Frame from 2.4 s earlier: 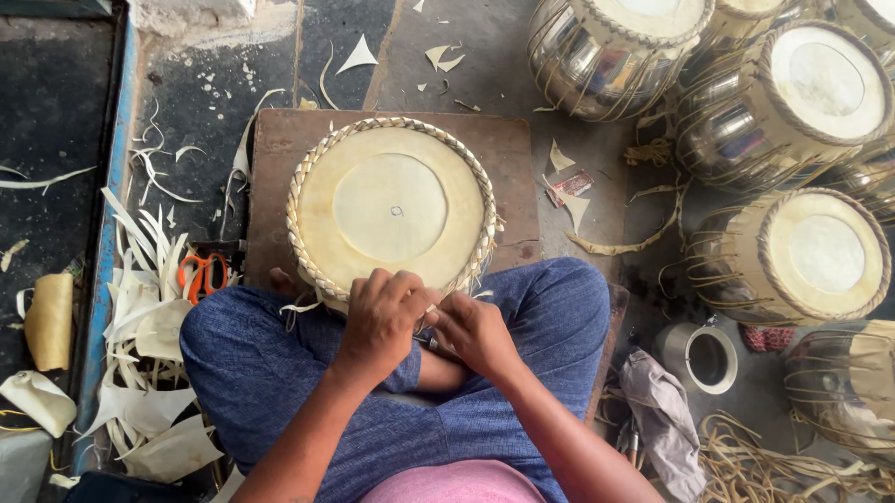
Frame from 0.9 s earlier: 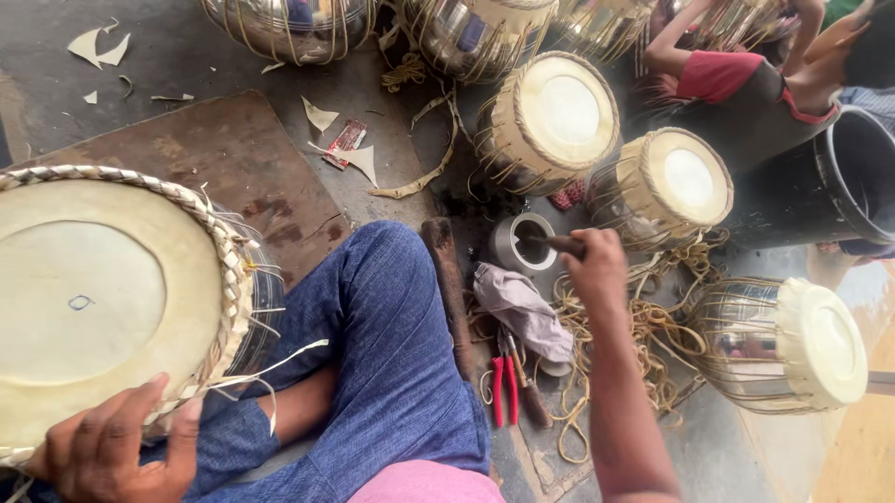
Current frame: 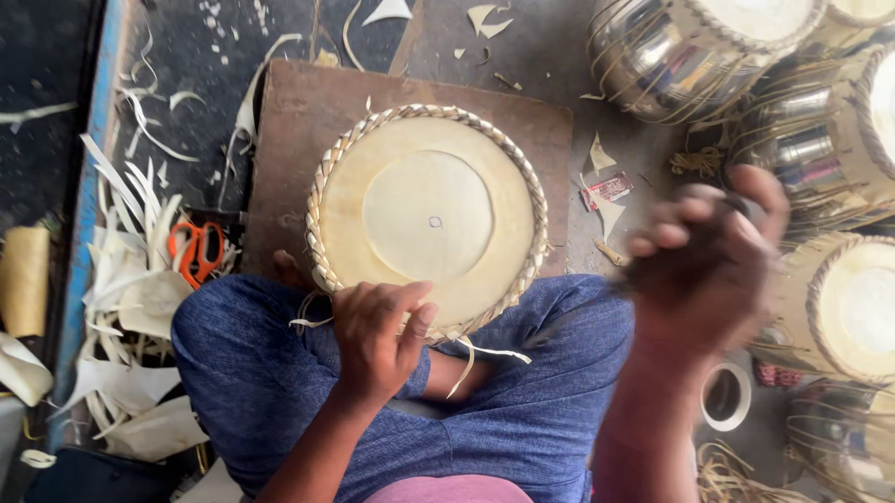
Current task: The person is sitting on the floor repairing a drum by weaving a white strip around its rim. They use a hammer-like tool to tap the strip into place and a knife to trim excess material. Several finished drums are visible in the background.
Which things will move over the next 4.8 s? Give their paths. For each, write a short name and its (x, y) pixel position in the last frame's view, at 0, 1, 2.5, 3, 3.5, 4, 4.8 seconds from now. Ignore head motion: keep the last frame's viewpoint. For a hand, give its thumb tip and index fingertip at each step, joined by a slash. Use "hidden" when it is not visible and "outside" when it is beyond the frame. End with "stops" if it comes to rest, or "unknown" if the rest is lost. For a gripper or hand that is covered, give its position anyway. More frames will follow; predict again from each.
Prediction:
wooden-handled awl: (685, 254) (423, 250) (433, 259) (433, 259) (433, 259) (433, 259) (461, 240)
drum with partly braided rim: (428, 221) (433, 210) (429, 215) (429, 215) (429, 215) (429, 215) (432, 197)
white hide weaving strip: (492, 351) (492, 351) (430, 357) (419, 359) (412, 345) (410, 343) (422, 324)
left hand: (433, 305)/(427, 284) (407, 285)/(408, 271) (430, 366)/(435, 356) (438, 370)/(443, 359) (414, 334)/(418, 328) (421, 335)/(423, 330) (412, 324)/(415, 317)
right hand: (740, 232)/(749, 193) (400, 211)/(405, 230) (446, 384)/(453, 377) (445, 381)/(447, 357) (459, 371)/(461, 351) (443, 365)/(440, 342) (451, 264)/(485, 218)

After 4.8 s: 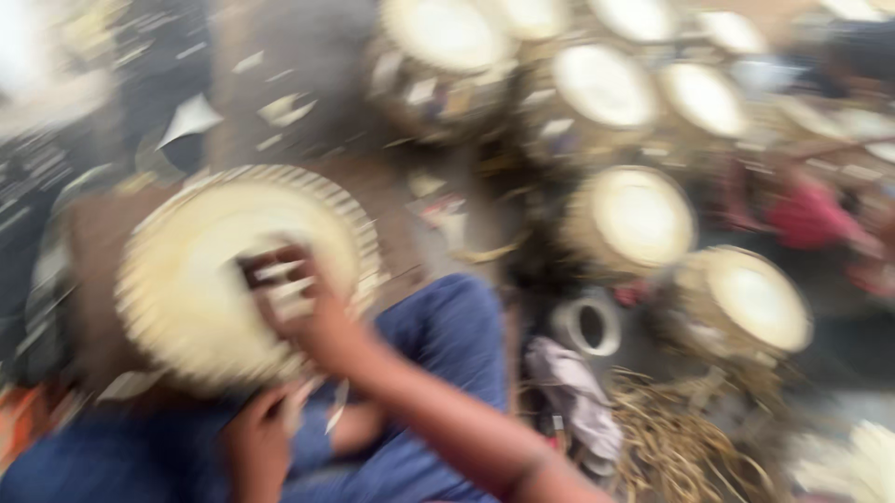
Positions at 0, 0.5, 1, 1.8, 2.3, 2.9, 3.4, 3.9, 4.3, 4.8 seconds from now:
wooden-handled awl: (268, 286) (230, 286) (240, 131) (385, 409) (385, 409) (385, 409) (385, 409) (360, 416) (630, 305) (606, 286)
drum with partly braided rim: (249, 272) (240, 291) (228, 317) (248, 237) (228, 294) (245, 290) (243, 286) (230, 287) stops
white hide weaving strip: (298, 395) hidden hidden (317, 409) stops
right hand: (262, 308)/(280, 259) (214, 293)/(228, 272) (240, 146)/(223, 140) (353, 316)/(343, 292) (297, 348)/(296, 347) (290, 354)/(292, 342) (346, 501)/(340, 483) (361, 422)/(350, 399) (604, 311)/(623, 295) (590, 270)/(588, 270)

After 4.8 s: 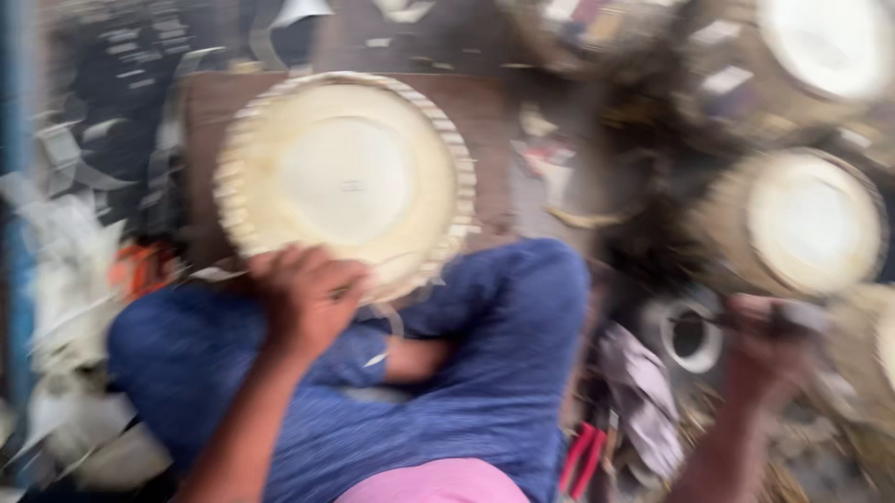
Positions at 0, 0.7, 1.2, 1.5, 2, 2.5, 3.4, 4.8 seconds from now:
wooden-handled awl: (772, 319) (404, 197) (260, 169) (310, 209) (340, 221) (340, 221) (340, 221) (362, 238)
drum with partly braided rim: (345, 184) (338, 187) (338, 166) (333, 168) (351, 191) stops
white hide weaving strip: (392, 328) (392, 328) (392, 328) (392, 328) (392, 328) (390, 322) (376, 330) (374, 318)
left hand: (369, 286)/(361, 275) (364, 265)/(358, 270) (343, 254)/(340, 255) (335, 256)/(334, 249) (308, 340)/(307, 328) (334, 362)/(336, 345) (392, 337)/(385, 318) (379, 313)/(372, 309)
right hand: (766, 296)/(760, 294) (383, 169)/(414, 137) (244, 147)/(265, 200) (290, 182)/(294, 206) (423, 317)/(423, 322) (382, 369)/(378, 376) (395, 349)/(398, 337) (335, 176)/(341, 169)

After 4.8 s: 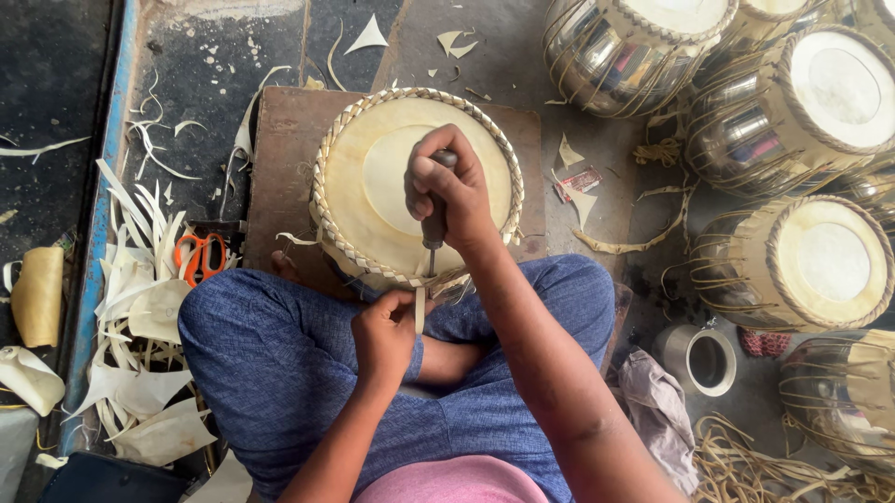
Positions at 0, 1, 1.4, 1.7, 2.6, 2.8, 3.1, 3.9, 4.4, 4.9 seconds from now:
wooden-handled awl: (435, 217) (470, 348) (482, 333) (482, 333) (482, 333) (482, 333) (477, 338) (526, 190) (528, 251) (524, 298)
drum with partly braided rim: (417, 189) (426, 190) (419, 185) (425, 181) (416, 185) (417, 188) (420, 188) (413, 175) (413, 178) (398, 172)
white hide weaving strip: (420, 309) (444, 268) (444, 252) (467, 248) (457, 231) stops
left hand: (425, 304)/(418, 300) (429, 289)/(439, 275) (433, 288)/(435, 274) (434, 288)/(438, 272) (447, 288)/(450, 265) (447, 285)/(452, 262) (443, 292)/(452, 265) (447, 289)/(454, 266) (445, 289)/(441, 266) (442, 278)/(434, 266)
right hand: (419, 163)/(423, 159) (480, 370)/(457, 337) (462, 288)/(465, 264) (464, 251)/(472, 241) (542, 211)/(526, 226) (491, 309)/(498, 304) (484, 358)/(483, 325) (533, 212)/(577, 182) (542, 280)/(541, 257) (531, 330)/(508, 284)

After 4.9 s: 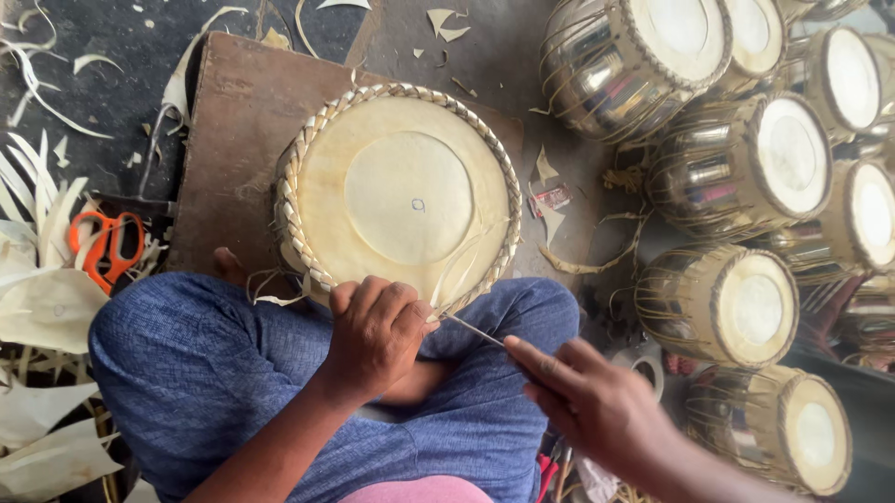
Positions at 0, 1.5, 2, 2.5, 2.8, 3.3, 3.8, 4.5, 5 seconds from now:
wooden-handled awl: (531, 363) (473, 430) (473, 430) (453, 405) (452, 411) (451, 418) (462, 434) (429, 386) (446, 398)
drum with partly braided rim: (400, 201) (410, 233) (410, 233) (418, 236) (416, 236) (414, 235) (417, 234) (429, 237) (429, 236)
white hide weaving strip: (450, 272) (464, 345) (445, 338) (429, 308) (423, 306) (422, 302) (430, 311) (430, 324) (452, 342)
left hand: (435, 322)/(429, 310) (453, 330)/(447, 329) (468, 376)/(458, 377) (436, 325)/(420, 327) (425, 321)/(412, 326) (416, 318)/(405, 327) (434, 332)/(425, 327) (440, 329)/(430, 323) (441, 326)/(435, 302)
right hand: (528, 390)/(507, 337) (505, 365)/(482, 355) (480, 386)/(461, 358) (434, 417)/(434, 365) (441, 421)/(427, 369) (441, 426)/(424, 375) (447, 428)/(429, 385) (434, 379)/(424, 365) (485, 351)/(485, 351)

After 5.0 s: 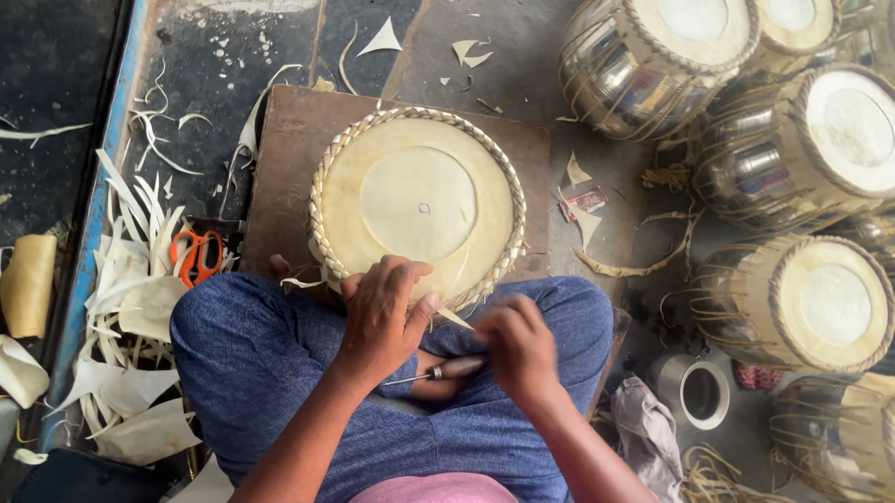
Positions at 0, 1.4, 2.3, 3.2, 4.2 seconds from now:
wooden-handled awl: (447, 369) (444, 381) (470, 181) (399, 162) (396, 146)
drum with partly braided rim: (417, 212) (422, 210) (408, 195) (401, 188) (402, 188)
white hide weaving strip: (453, 317) (468, 341) stops
left hand: (434, 296)/(428, 274) (435, 322)/(429, 302) (447, 314)/(428, 295) (430, 301)/(425, 295) (434, 303)/(425, 295)
right hand: (487, 327)/(484, 325) (461, 376)/(457, 356) (509, 177)/(528, 143) (389, 159)/(392, 133) (403, 154)/(420, 143)

